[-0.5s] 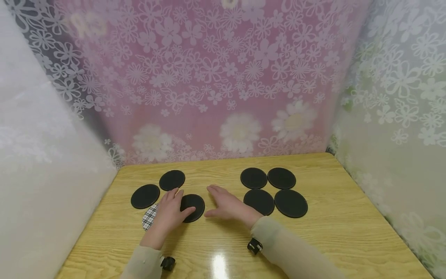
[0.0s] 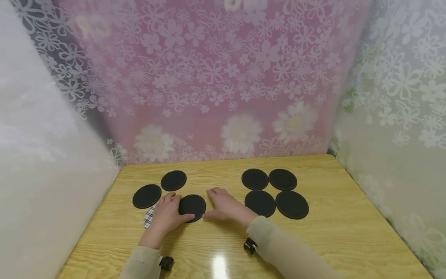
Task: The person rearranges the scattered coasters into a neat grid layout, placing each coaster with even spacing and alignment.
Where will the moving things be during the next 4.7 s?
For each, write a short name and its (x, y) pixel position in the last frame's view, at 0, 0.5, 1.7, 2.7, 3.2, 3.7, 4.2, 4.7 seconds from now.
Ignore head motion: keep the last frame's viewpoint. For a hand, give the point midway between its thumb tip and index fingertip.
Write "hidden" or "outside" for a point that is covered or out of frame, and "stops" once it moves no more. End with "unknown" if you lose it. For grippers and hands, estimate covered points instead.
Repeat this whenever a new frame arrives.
round black coaster: (192, 208) (191, 208) (191, 208) (194, 205) (203, 202) (216, 197) (226, 197) (229, 200)
left hand: (192, 205) (191, 208) (190, 211) (192, 208) (201, 204) (215, 198) (223, 198) (226, 201)
right hand: (209, 202) (204, 207) (205, 207) (207, 205) (216, 202) (229, 197) (238, 198) (242, 201)

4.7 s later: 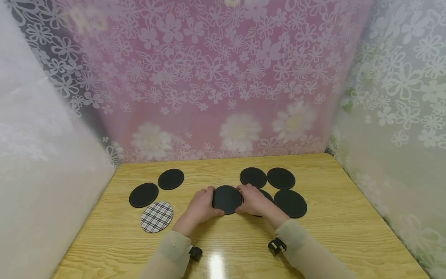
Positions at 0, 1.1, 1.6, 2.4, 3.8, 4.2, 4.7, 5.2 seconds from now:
left hand: (224, 201) (225, 202) (225, 202) (220, 196) (180, 181) (174, 180) stops
right hand: (240, 200) (242, 201) (242, 201) (242, 196) (211, 180) (204, 180) (199, 183) (199, 184)

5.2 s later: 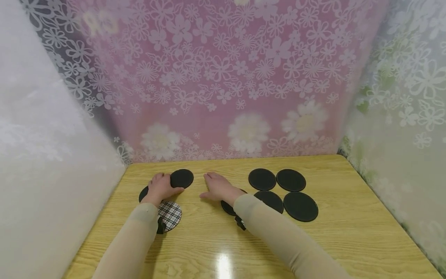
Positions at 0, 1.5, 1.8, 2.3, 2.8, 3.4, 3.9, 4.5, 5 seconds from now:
round black coaster: (181, 179) (196, 185) (196, 186) (196, 185) (200, 183) (211, 178) (223, 176) (233, 175) (234, 176)
left hand: (182, 182) (194, 191) (195, 192) (194, 190) (197, 187) (208, 182) (220, 179) (230, 177) (231, 178)
right hand: (207, 184) (210, 188) (210, 188) (210, 186) (214, 183) (224, 179) (236, 177) (246, 176) (247, 176)

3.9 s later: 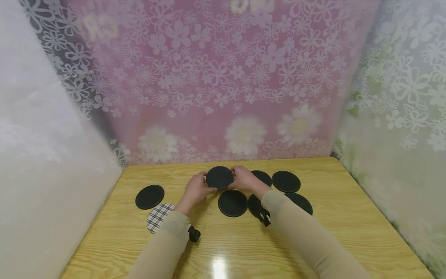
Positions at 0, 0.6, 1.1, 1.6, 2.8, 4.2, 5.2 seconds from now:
round black coaster: (220, 177) (229, 177) (231, 178) stops
left hand: (217, 181) (227, 179) (228, 179) (228, 181) (228, 181) (187, 195) (170, 204)
right hand: (233, 179) (242, 177) (244, 178) (244, 180) (244, 178) (210, 194) (189, 207)

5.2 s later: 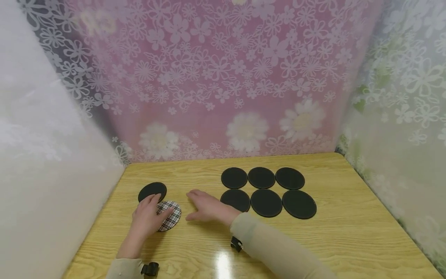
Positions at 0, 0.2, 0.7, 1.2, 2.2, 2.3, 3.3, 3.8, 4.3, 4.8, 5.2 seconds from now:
black and white plaid coaster: (165, 215) (165, 215) (165, 215) (166, 215) (166, 215) (167, 214) (170, 212) (177, 206) (193, 195) (204, 195) (203, 198)
left hand: (172, 201) (170, 204) (170, 208) (168, 213) (164, 218) (165, 218) (168, 215) (175, 210) (190, 199) (201, 199) (200, 201)
right hand: (191, 204) (189, 206) (187, 208) (186, 209) (184, 211) (183, 211) (186, 210) (192, 204) (206, 194) (217, 195) (216, 200)

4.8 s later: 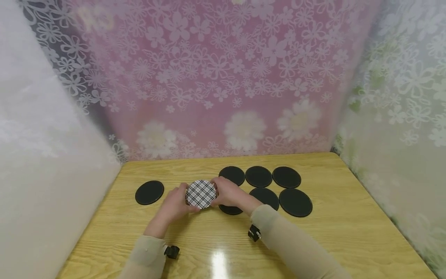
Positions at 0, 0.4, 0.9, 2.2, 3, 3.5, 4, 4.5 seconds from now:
left hand: (198, 198) (198, 199) (200, 202) (201, 201) (198, 198) (186, 192) (170, 188) (155, 188)
right hand: (214, 193) (213, 198) (215, 198) (217, 198) (216, 196) (207, 188) (193, 186) (185, 187)

